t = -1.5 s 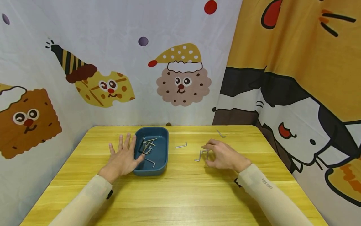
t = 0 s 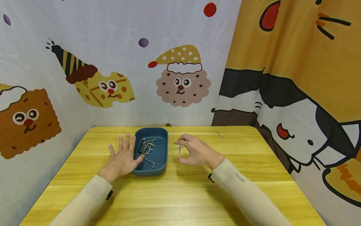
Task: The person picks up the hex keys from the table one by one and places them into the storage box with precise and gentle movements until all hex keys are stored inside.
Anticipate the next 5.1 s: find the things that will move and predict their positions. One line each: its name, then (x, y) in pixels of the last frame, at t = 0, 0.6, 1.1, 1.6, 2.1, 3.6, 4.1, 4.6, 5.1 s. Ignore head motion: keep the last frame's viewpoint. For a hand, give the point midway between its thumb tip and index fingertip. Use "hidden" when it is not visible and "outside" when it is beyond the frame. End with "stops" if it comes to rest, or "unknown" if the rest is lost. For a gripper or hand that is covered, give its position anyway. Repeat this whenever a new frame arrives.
silver L-shaped hex key: (179, 151) (168, 146) (158, 144) (151, 145) (144, 146) hidden hidden hidden hidden
right hand: (177, 152) (164, 147) (154, 145) (153, 152) (147, 152) (157, 136) (184, 136) (201, 137) (217, 135)

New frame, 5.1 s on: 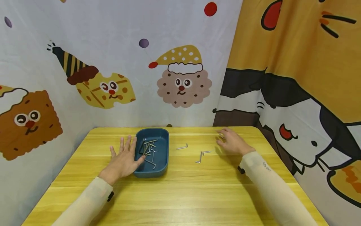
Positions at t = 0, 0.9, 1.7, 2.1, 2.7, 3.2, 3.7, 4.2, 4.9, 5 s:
silver L-shaped hex key: hidden (221, 137) (221, 139) (221, 140) (219, 142) (215, 143) (211, 147) (212, 149) stops
right hand: (218, 136) (220, 139) (219, 142) (220, 143) (218, 143) (215, 144) (211, 148) (212, 153) stops

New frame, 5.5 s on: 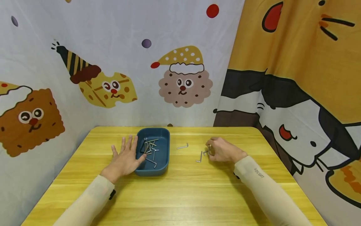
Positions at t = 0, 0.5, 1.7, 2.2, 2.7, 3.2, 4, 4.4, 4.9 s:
silver L-shaped hex key: (209, 150) (200, 149) (161, 143) (152, 142) (147, 142) (145, 143) hidden hidden hidden
right hand: (209, 152) (200, 150) (159, 144) (148, 142) (145, 144) (141, 143) (146, 145) (159, 146) (177, 146)

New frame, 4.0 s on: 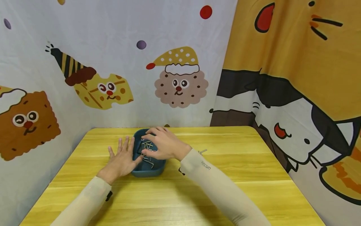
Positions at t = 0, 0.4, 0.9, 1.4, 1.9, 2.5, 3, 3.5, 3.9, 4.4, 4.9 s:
silver L-shaped hex key: (180, 147) (180, 147) (180, 147) (180, 147) (180, 147) (179, 152) (181, 154) stops
right hand: (143, 146) (155, 147) (173, 146) (186, 147) (181, 150) (178, 155) (181, 158) (182, 159) (180, 157) stops

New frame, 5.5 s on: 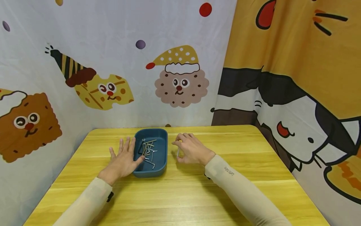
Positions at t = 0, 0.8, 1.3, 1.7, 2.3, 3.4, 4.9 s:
silver L-shaped hex key: (178, 152) (169, 146) (162, 143) (154, 141) (147, 141) hidden hidden
right hand: (175, 151) (166, 146) (158, 143) (150, 141) (144, 143) (140, 144) (174, 153)

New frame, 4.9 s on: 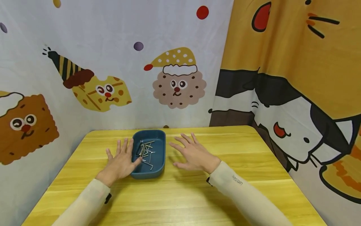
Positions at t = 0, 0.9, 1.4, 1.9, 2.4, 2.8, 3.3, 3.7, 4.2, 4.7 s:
silver L-shaped hex key: (197, 157) (197, 157) (197, 157) (196, 158) (197, 159) (197, 159) (196, 160) (194, 160) (187, 158) (178, 155)
right hand: (172, 154) (197, 156) (196, 159) (197, 162) (196, 163) (196, 163) (196, 165) (193, 163) (186, 159) (177, 155)

